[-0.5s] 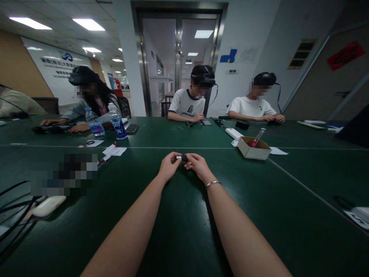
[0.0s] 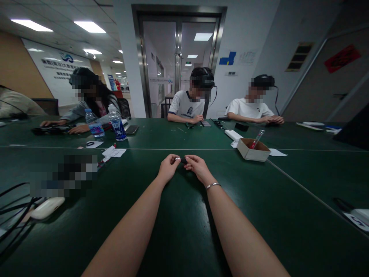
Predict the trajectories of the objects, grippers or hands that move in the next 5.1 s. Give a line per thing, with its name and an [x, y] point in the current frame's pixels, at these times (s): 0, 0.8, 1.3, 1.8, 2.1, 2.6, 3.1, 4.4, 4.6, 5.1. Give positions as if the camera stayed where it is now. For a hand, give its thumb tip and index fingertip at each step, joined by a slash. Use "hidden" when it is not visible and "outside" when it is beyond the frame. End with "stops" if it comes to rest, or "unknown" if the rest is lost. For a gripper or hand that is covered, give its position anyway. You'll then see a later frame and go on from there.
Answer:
left hand: [179, 159]/[179, 158] [179, 159]/[179, 160] [179, 158]/[179, 160] [179, 158]/[178, 163] [179, 157]/[178, 163] [176, 154]/[176, 165] [176, 154]/[175, 165] [176, 158]/[177, 157] stops

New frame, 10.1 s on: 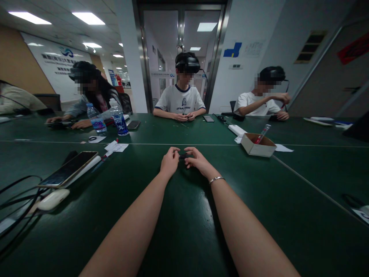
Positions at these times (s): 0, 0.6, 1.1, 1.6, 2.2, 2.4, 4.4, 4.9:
left hand: [177, 152]/[179, 151] [180, 154]/[183, 153] [179, 154]/[183, 153] [179, 153]/[182, 153] [184, 155]/[181, 157] [188, 158]/[184, 158] [189, 164]/[187, 155] [188, 164]/[186, 157]
right hand: [183, 158]/[185, 151] [185, 157]/[184, 153] [186, 156]/[185, 153] [186, 156]/[185, 153] [180, 166]/[181, 161] [178, 165]/[182, 162] unknown

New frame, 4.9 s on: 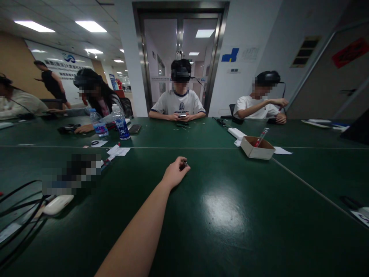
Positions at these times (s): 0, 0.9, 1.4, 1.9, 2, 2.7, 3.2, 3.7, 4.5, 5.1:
left hand: [189, 167]/[187, 161] [183, 157]/[181, 154] [184, 162]/[183, 158] [186, 163]/[184, 160] [186, 163]/[185, 160] [187, 162]/[184, 161] [182, 158]/[181, 168] [182, 158]/[180, 167] [175, 155]/[173, 164] [176, 156]/[171, 165]

